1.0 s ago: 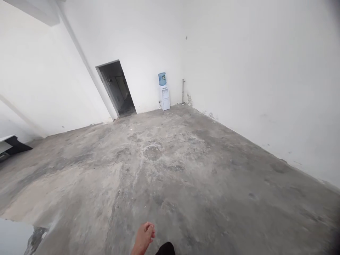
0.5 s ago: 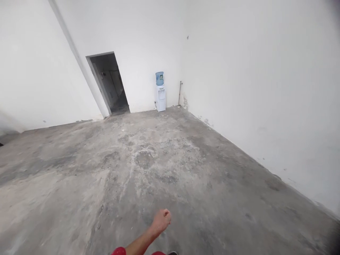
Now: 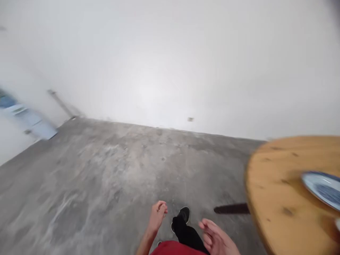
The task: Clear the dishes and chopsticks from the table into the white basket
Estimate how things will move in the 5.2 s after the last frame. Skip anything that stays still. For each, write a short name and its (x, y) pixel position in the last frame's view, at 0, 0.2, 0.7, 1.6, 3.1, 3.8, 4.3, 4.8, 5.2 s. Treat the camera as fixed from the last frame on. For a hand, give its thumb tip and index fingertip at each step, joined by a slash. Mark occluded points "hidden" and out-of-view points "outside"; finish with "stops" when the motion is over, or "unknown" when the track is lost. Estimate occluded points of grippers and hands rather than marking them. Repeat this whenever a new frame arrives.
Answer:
left hand: (166, 204)/(167, 206) (174, 183)/(172, 187) (208, 162)/(203, 167) (245, 135)/(244, 140) outside outside outside/(332, 158) outside/(336, 160) outside/(336, 160)
right hand: (207, 218)/(204, 221) (215, 191)/(210, 193) (254, 170)/(246, 173) (263, 148)/(259, 152) unknown

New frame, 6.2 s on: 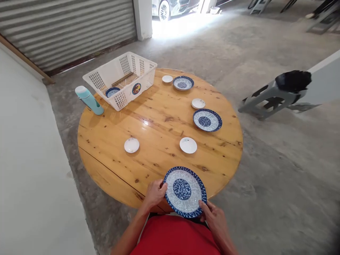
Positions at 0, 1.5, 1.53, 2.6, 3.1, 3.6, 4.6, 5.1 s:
blue and white patterned plate: (184, 191) (271, 139) (267, 136) (212, 119) (210, 121) (211, 121) (249, 115) (270, 82)
left hand: (165, 184)/(161, 190) (251, 143)/(253, 149) (248, 141)/(251, 147) (205, 128)/(207, 132) (206, 129)/(204, 135) (205, 127)/(202, 131) (239, 115)/(238, 119) (260, 89)/(258, 93)
right hand: (199, 199)/(196, 205) (289, 142)/(296, 152) (285, 139)/(292, 148) (222, 112)/(226, 113) (218, 117)/(223, 117) (219, 113)/(220, 118) (262, 118)/(258, 121) unknown

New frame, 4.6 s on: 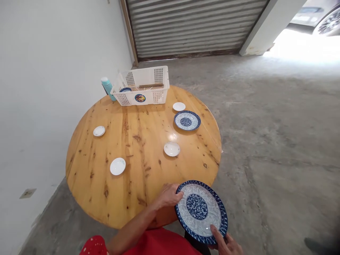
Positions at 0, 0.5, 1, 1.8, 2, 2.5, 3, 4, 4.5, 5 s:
blue and white patterned plate: (200, 210) (303, 224) (271, 164) (200, 118) (196, 119) (193, 122) (191, 123) (191, 121) (209, 117) (225, 107)
left hand: (182, 193)/(181, 196) (264, 208)/(258, 211) (247, 159)/(244, 162) (191, 126)/(191, 129) (188, 127)/(187, 130) (187, 126)/(185, 131) (187, 128)/(184, 133) (186, 123)/(185, 128) (205, 121)/(199, 124) (217, 114)/(220, 117)

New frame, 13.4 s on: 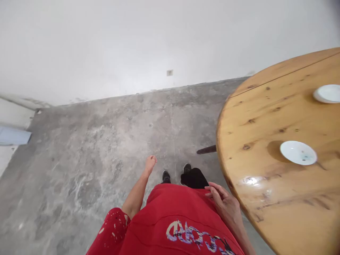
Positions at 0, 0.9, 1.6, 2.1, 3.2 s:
small white saucer: (329, 94) (329, 94) (332, 91) (325, 130) (299, 146)
left hand: (155, 157)/(157, 160) (265, 91)/(263, 96) (329, 83)/(319, 88) (323, 114)/(317, 116) (304, 134)/(296, 133)
right hand: (211, 188)/(208, 185) (274, 165)/(260, 167) (252, 147)/(239, 151) (280, 148)/(266, 152) (287, 167)/(272, 167)

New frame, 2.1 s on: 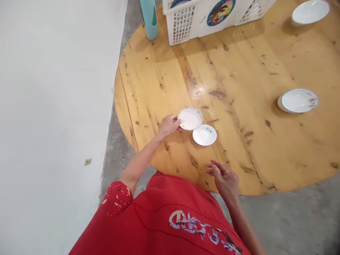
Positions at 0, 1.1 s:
small white saucer: (190, 118) (202, 133)
left hand: (179, 121)/(180, 124) (194, 133)/(193, 139)
right hand: (212, 164)/(209, 162) (232, 167)/(225, 165)

